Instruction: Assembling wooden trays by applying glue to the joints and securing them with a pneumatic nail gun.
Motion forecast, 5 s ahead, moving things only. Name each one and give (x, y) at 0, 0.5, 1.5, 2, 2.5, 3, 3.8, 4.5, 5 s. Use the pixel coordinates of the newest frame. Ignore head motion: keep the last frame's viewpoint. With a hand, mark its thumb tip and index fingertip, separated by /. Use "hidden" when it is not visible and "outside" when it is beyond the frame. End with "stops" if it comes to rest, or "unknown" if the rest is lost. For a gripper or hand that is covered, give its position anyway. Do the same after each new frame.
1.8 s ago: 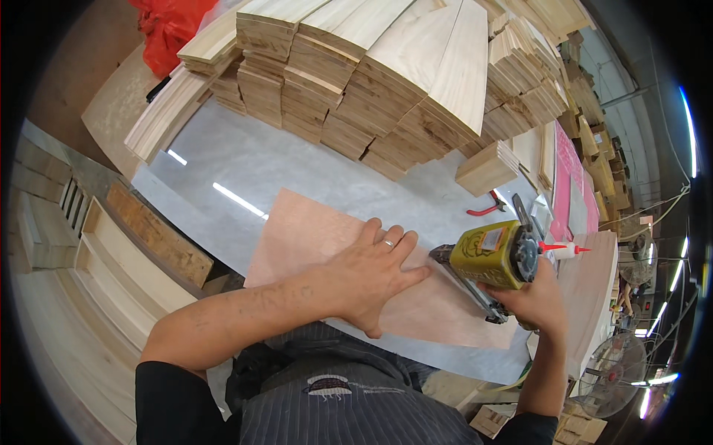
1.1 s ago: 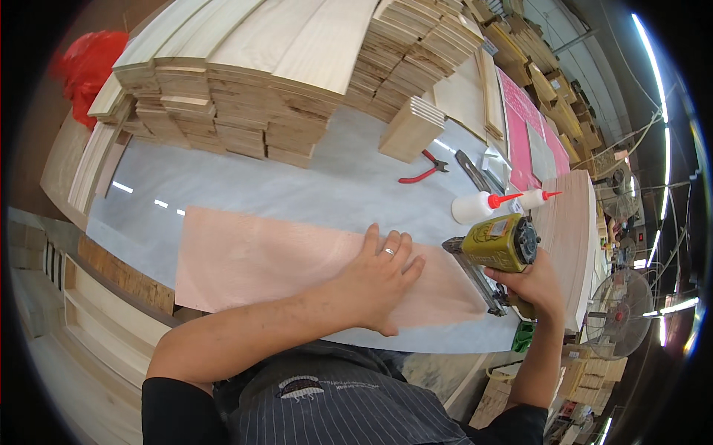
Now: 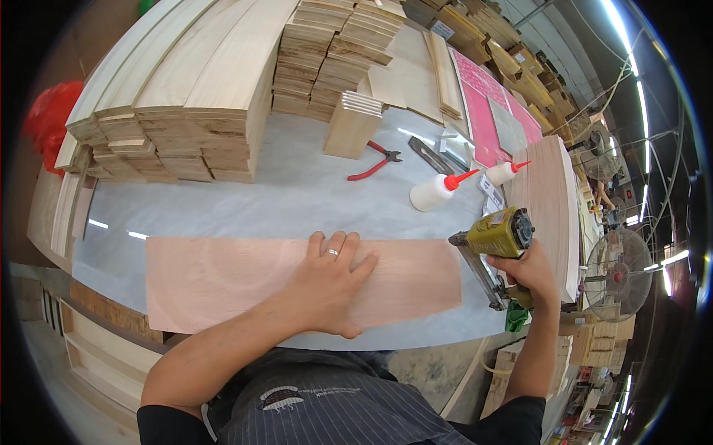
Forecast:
yellow pneumatic nail gun: (498, 245) (488, 241) (478, 281) stops
long wooden tray: (312, 284) (318, 283) (332, 303) (311, 296) (318, 296) (324, 296) (313, 276) (282, 299) (287, 301)
red-handled cutting pliers: (378, 160) (378, 160) (378, 160) (378, 160) (378, 160) (378, 160) (433, 146) outside (363, 323)
left hand: (354, 325)/(370, 255) (349, 327)/(367, 255) (324, 326)/(334, 260) (296, 347)/(328, 285) (290, 350)/(322, 275) (291, 282)/(295, 251) (423, 150)/(407, 149) outside/(362, 415) (360, 359)/(357, 316)
right hand: (488, 260)/(496, 253) (483, 261)/(489, 250) (427, 321)/(448, 302) (383, 339)/(397, 319) (405, 328)/(424, 303) (423, 289)/(433, 270) (421, 263)/(414, 249) (386, 320)/(402, 279) (388, 320)/(403, 284)

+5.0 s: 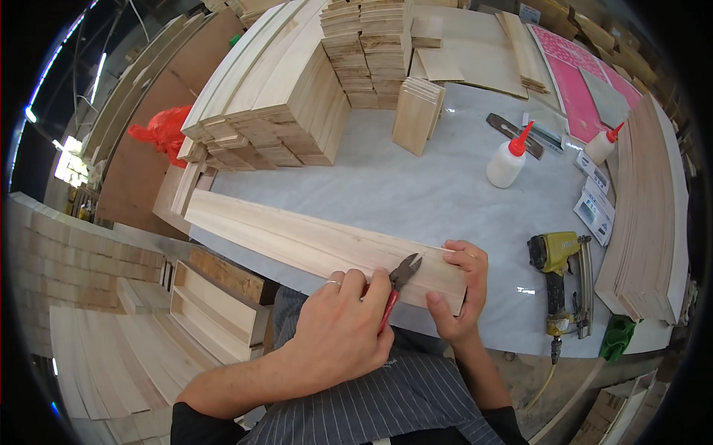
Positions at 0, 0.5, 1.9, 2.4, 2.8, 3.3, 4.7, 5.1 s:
long wooden tray: (323, 247) (327, 250) (300, 236) (293, 220) (246, 252) (219, 258) (203, 266) (210, 276)
red-handled cutting pliers: (396, 287) (406, 277) (461, 170) (466, 156) stops
left hand: (381, 323)/(383, 274) (389, 323)/(387, 279) (462, 184)/(450, 167) (243, 231)/(252, 161) (198, 242)/(201, 203) (165, 269)/(163, 241) (237, 282)/(233, 287) (247, 296)/(239, 301)
right hand: (428, 293)/(449, 255) (428, 291)/(447, 257) (415, 309)/(446, 271) (498, 193)/(485, 192) (487, 154)/(466, 161) (419, 123)/(398, 132) (448, 232)/(452, 217) (439, 228)/(446, 218)

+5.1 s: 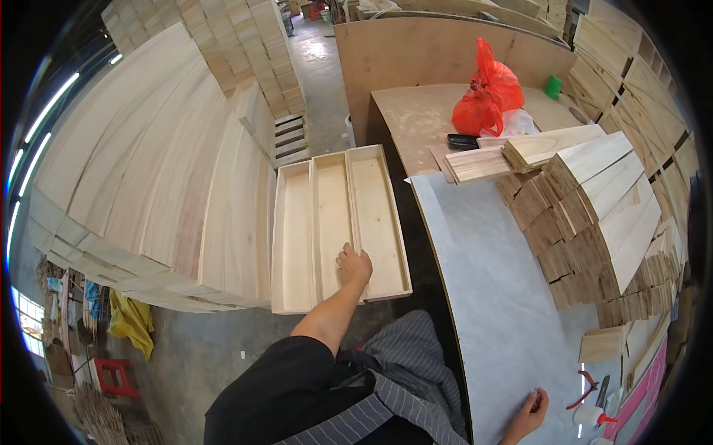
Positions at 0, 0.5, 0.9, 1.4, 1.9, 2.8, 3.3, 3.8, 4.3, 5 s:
long wooden side plank: (557, 141) (557, 141) (557, 141) (557, 141) (571, 141) (499, 235) (502, 258) (509, 254) (524, 264) (548, 318)
small wooden end piece: hidden hidden (603, 344) (598, 343) (550, 403) (535, 416) (536, 407) (557, 419) (549, 413) (536, 402)
left hand: (363, 254)/(349, 247) (336, 239)/(323, 229) (491, 223)/(497, 200) (632, 227)/(617, 187) (533, 159)/(510, 136) (527, 321)/(518, 331) (506, 366)/(536, 343) (513, 411)/(535, 402) (505, 434)/(529, 430) (524, 403)/(566, 386)
right hand: (534, 398)/(540, 396) (535, 393)/(539, 390) (595, 335)/(617, 359) (592, 347)/(618, 365) (537, 393)/(572, 405) (514, 415)/(553, 408) (515, 412)/(555, 403) (535, 426)/(567, 416) (538, 436)/(571, 428) (513, 410)/(556, 394)

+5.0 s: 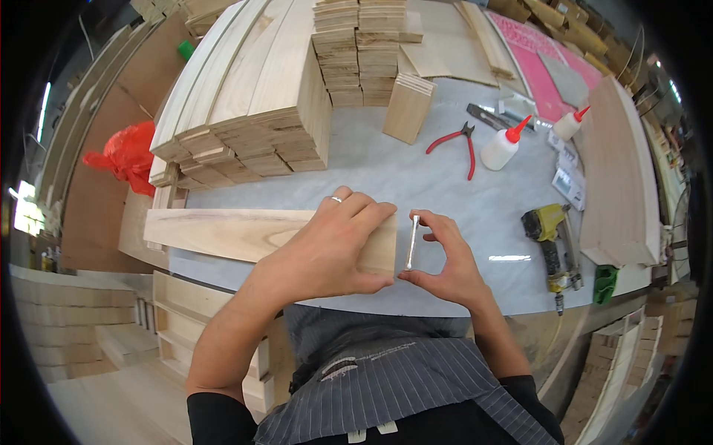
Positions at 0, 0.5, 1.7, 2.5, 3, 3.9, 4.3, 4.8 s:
yellow pneumatic nail gun: (551, 241) (551, 241) (551, 241) (551, 241) (551, 241) (551, 241) (551, 241) (562, 226)
long wooden side plank: (267, 236) (276, 242) (280, 242) (286, 242) (284, 243) (285, 241) (267, 243) (264, 237)
small wooden end piece: (412, 243) (398, 253) (393, 255) (390, 258) (386, 261) (389, 260) (390, 262) (407, 252)
left hand: (380, 280)/(393, 213) (379, 280)/(391, 220) (374, 284)/(390, 226) (371, 286)/(388, 226) (367, 289)/(383, 229) (370, 288)/(385, 228) (379, 287)/(390, 234) (395, 281)/(399, 228)
right hand: (403, 276)/(414, 214) (392, 278)/(393, 222) (388, 283)/(389, 225) (384, 284)/(386, 227) (382, 285)/(385, 229) (382, 287)/(386, 229) (501, 244)/(529, 208) (547, 236)/(559, 227)

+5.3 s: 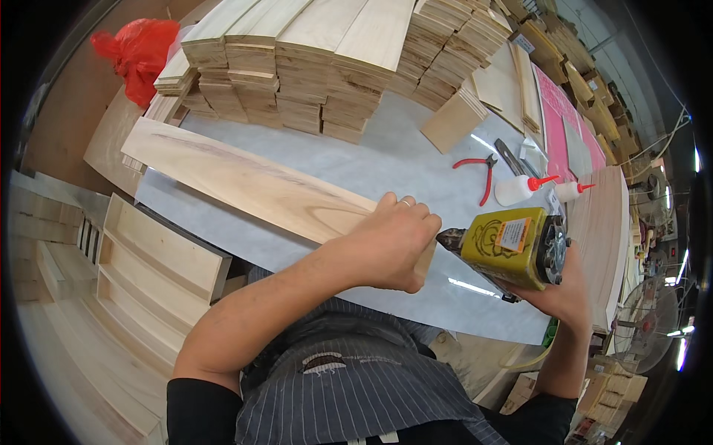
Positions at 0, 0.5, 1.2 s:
yellow pneumatic nail gun: (507, 250) (506, 246) (494, 287)
right hand: (505, 284)/(515, 253) (506, 280)/(518, 248) (496, 326)/(507, 290)

